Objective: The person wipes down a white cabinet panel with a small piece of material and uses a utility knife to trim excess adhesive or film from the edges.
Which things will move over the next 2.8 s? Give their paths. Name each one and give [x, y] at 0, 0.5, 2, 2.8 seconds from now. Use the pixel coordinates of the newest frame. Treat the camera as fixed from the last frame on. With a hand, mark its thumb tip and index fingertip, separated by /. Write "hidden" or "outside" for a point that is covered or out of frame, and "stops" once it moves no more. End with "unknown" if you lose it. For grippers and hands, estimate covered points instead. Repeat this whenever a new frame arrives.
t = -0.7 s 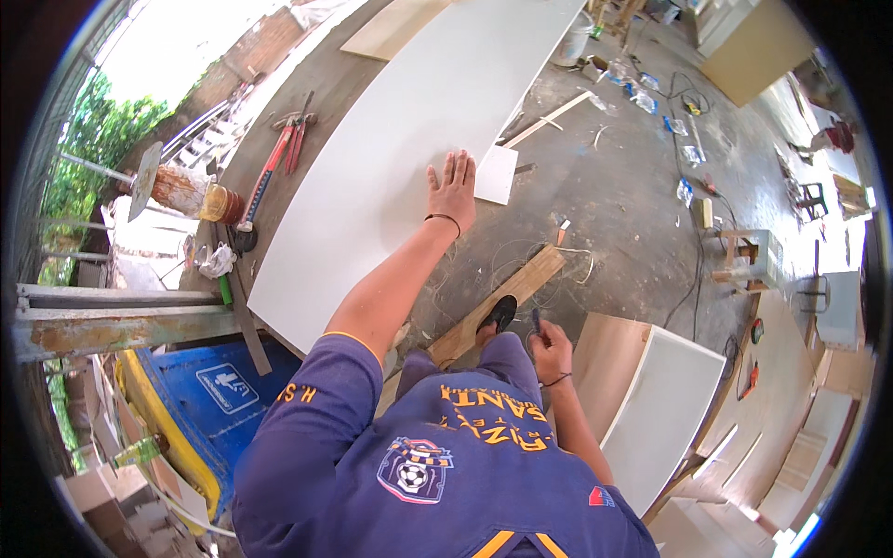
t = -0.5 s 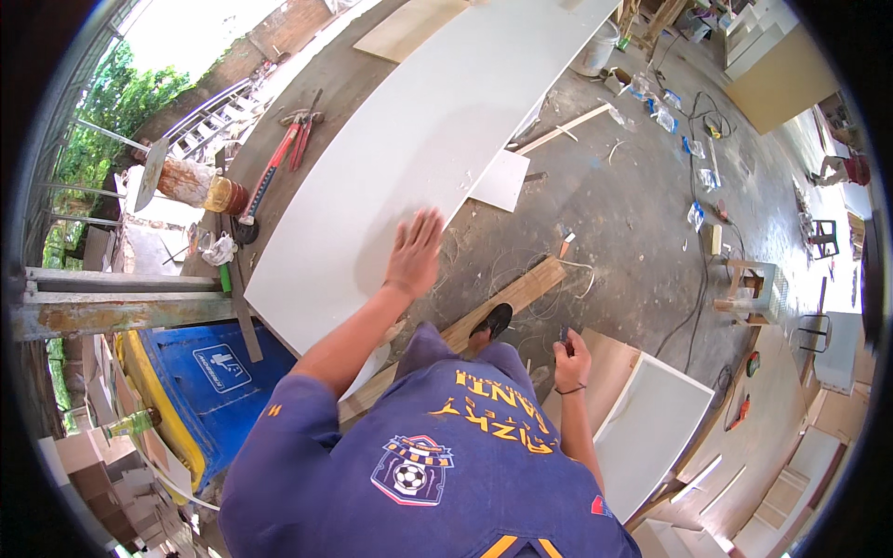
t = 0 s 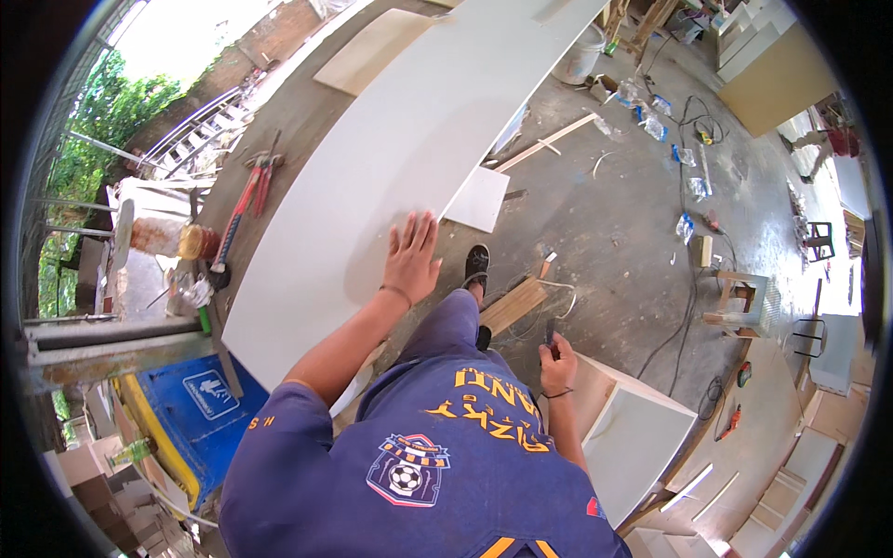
utility knife blade: [550, 333] [586, 206] outside outside
left hand: [436, 262]/[433, 220] [509, 146]/[518, 123] [461, 86]/[435, 87] [494, 88]/[461, 90]
right hand: [541, 347]/[548, 333] [582, 220]/[585, 209] outside outside

